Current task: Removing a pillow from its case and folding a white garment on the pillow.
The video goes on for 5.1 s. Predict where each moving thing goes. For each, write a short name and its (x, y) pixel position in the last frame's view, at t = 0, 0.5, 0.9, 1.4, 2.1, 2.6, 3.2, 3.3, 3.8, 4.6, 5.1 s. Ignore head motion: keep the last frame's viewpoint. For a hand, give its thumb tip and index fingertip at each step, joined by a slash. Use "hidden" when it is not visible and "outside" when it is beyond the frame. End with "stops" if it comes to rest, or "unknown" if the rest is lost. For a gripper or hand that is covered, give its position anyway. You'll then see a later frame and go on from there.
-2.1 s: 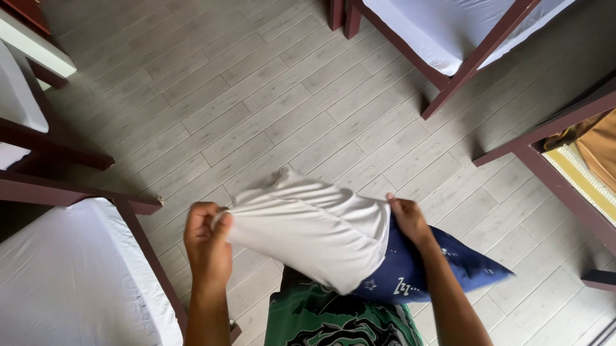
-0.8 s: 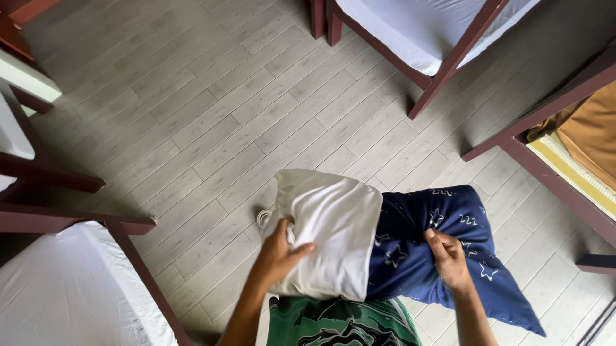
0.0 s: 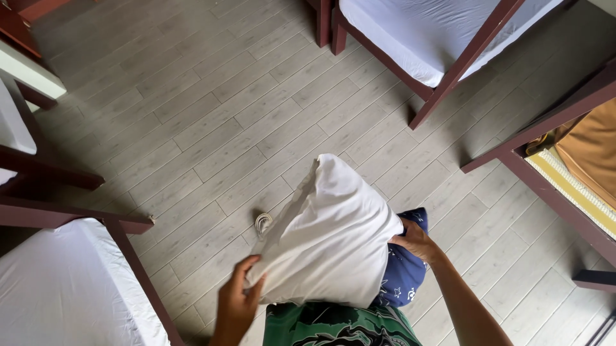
white pillowcase: (327, 238) (308, 216) (314, 253) (292, 257) (322, 226) (299, 243) (315, 238) (307, 248) (299, 232) (253, 207) (297, 183)
navy pillow with stars and Zzz print: (402, 267) (425, 234) (431, 256) (387, 234) (446, 251) (416, 255) (411, 246) (380, 250) (382, 225) (357, 226) (400, 215)
left hand: (264, 277)/(261, 259) (239, 236)/(232, 212) (304, 237)/(300, 224) (332, 267)/(327, 247) (302, 255)/(295, 250) (281, 220)/(280, 220) (341, 308)/(348, 273) (316, 305)/(308, 273) (251, 270)/(250, 259) (187, 198)/(186, 183) (312, 179)/(296, 156)
right hand: (387, 240)/(387, 220) (374, 250)/(380, 217) (380, 286)/(379, 246) (355, 279)/(362, 224) (375, 249)/(378, 221) (367, 267)/(367, 233) (361, 186)/(352, 188) (355, 192)/(350, 194) (359, 173)/(365, 182) (358, 186)/(360, 187) (350, 236)/(364, 225)

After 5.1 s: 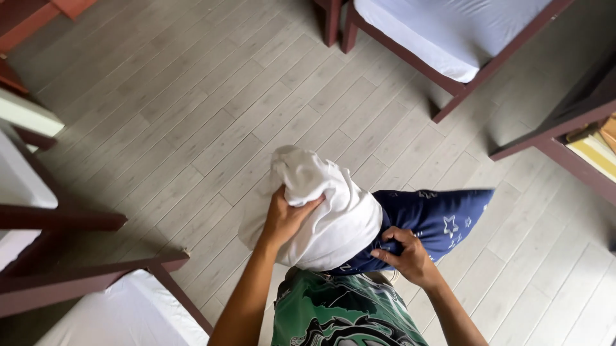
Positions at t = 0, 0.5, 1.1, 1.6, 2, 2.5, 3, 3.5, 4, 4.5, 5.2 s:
white pillowcase: (316, 210) (311, 216) (308, 201) (294, 210) (313, 203) (330, 217) (332, 227) (336, 185) (314, 206) (317, 202) (315, 225)
navy pillow with stars and Zzz print: (424, 226) (363, 257) (445, 213) (418, 244) (422, 237) (412, 269) (402, 264) (448, 183) (443, 222) (450, 201) (424, 215)
left hand: (332, 204)/(309, 181) (334, 213)/(327, 198) (268, 209)/(259, 202) (241, 194)/(240, 189) (279, 208)/(279, 204) (364, 260)/(360, 214) (315, 287)/(315, 233) (290, 236)/(276, 206) (187, 192)/(199, 194) (230, 181)/(238, 187) (239, 197)/(260, 201)
right hand: (374, 251)/(385, 237) (343, 261)/(357, 218) (369, 225)/(377, 210) (372, 234)/(375, 212) (377, 235)/(377, 211) (408, 218)/(384, 219) (380, 180)/(375, 179) (402, 190)/(418, 179) (416, 202)/(431, 194) (404, 202)/(422, 193) (385, 212)/(405, 200)

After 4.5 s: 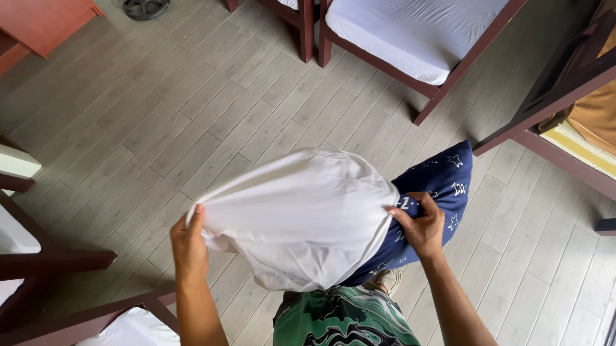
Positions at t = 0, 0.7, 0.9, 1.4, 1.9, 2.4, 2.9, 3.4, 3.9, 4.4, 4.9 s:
white pillowcase: (300, 219) (301, 241) (309, 234) (309, 250) (318, 228) (316, 229) (299, 228) (329, 250) (282, 218) (234, 203) (249, 242)
navy pillow with stars and Zzz print: (428, 207) (406, 222) (417, 223) (380, 244) (440, 246) (414, 254) (403, 252) (399, 266) (375, 255) (376, 255) (369, 247)
left hand: (210, 207)/(219, 212) (222, 221)/(244, 223) (295, 216)/(288, 216) (324, 253)/(319, 230) (290, 235)/(284, 237) (296, 229)/(286, 213) (289, 225)/(279, 210) (361, 296)/(355, 240) (270, 247)/(264, 219) (174, 218)/(168, 211) (225, 229)/(213, 231)
right hand: (385, 212)/(402, 201) (368, 223)/(387, 209) (360, 245)/(378, 228) (357, 270)/(354, 242) (359, 244)/(364, 227) (365, 249)/(363, 223) (361, 255)/(350, 226) (368, 197)/(352, 195) (355, 203)/(360, 206) (392, 204)/(397, 210) (386, 204)/(388, 214)

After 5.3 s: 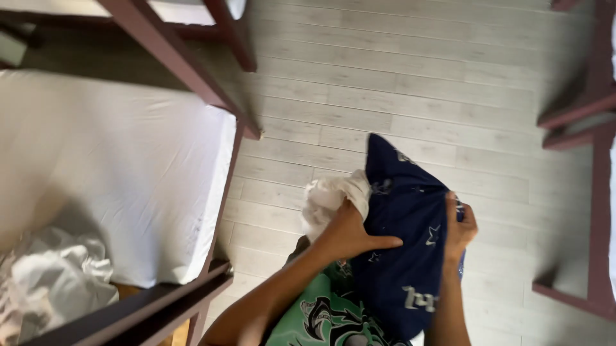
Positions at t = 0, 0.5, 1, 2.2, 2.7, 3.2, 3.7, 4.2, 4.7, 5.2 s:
white pillowcase: (332, 200) (361, 172) (330, 153) outside outside outside outside outside outside outside
navy pillow with stars and Zzz print: (409, 240) (407, 214) (388, 264) outside stops
left hand: (389, 232)/(360, 208) (380, 221)/(401, 184) (320, 202)/(332, 204) outside outside outside outside outside outside outside
right hand: (448, 197)/(445, 210) (461, 185)/(446, 189) outside/(488, 345) outside outside outside outside outside outside outside

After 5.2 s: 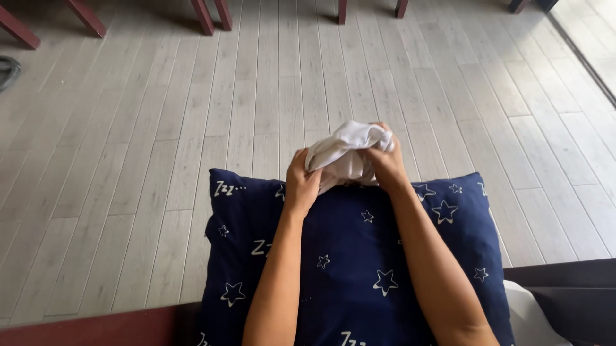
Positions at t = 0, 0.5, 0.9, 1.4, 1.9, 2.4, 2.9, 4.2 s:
white pillowcase: (348, 152) (331, 167) (313, 164) (302, 163) (312, 164) (321, 164) (325, 165) (326, 160)
left hand: (331, 163)/(324, 150) (301, 156)/(315, 153) (320, 167)/(308, 155) (301, 159)/(289, 154) (298, 155)/(285, 148) (317, 158)/(298, 149) (325, 155)/(307, 149) (293, 158)/(292, 150)
right hand: (357, 148)/(364, 132) (350, 152)/(364, 130) (342, 162)/(348, 162) (340, 156)/(348, 152) (351, 150)/(355, 147) (364, 153)/(371, 150) (368, 146)/(371, 144) (400, 129)/(397, 124)

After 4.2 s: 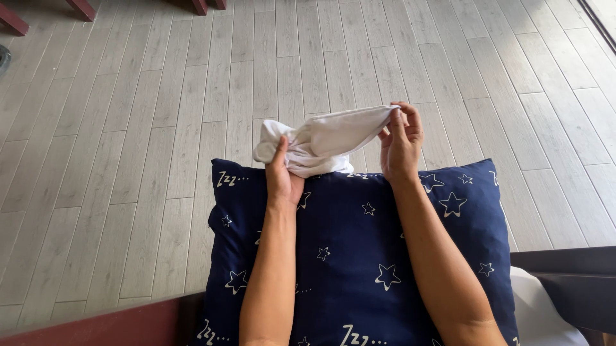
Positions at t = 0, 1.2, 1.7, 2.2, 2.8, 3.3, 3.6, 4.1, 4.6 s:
white pillowcase: (318, 142) (328, 146) (345, 136) (297, 158) (336, 154) (335, 151) (333, 147) (335, 163) (350, 160)
left hand: (284, 139)/(285, 132) (249, 144)/(251, 137) (236, 149)/(247, 136) (288, 155)/(292, 142) (309, 145)/(310, 138) (326, 153)/(320, 133) (336, 175)/(345, 145) (338, 162)/(333, 153) (348, 173)/(332, 179)
right hand: (394, 109)/(391, 104) (472, 109)/(460, 109) (542, 103)/(528, 102) (321, 173)/(318, 158) (360, 141)/(356, 140) (338, 153)/(352, 124) (334, 158)/(343, 130) (344, 163)/(333, 149) (365, 154)/(361, 150)

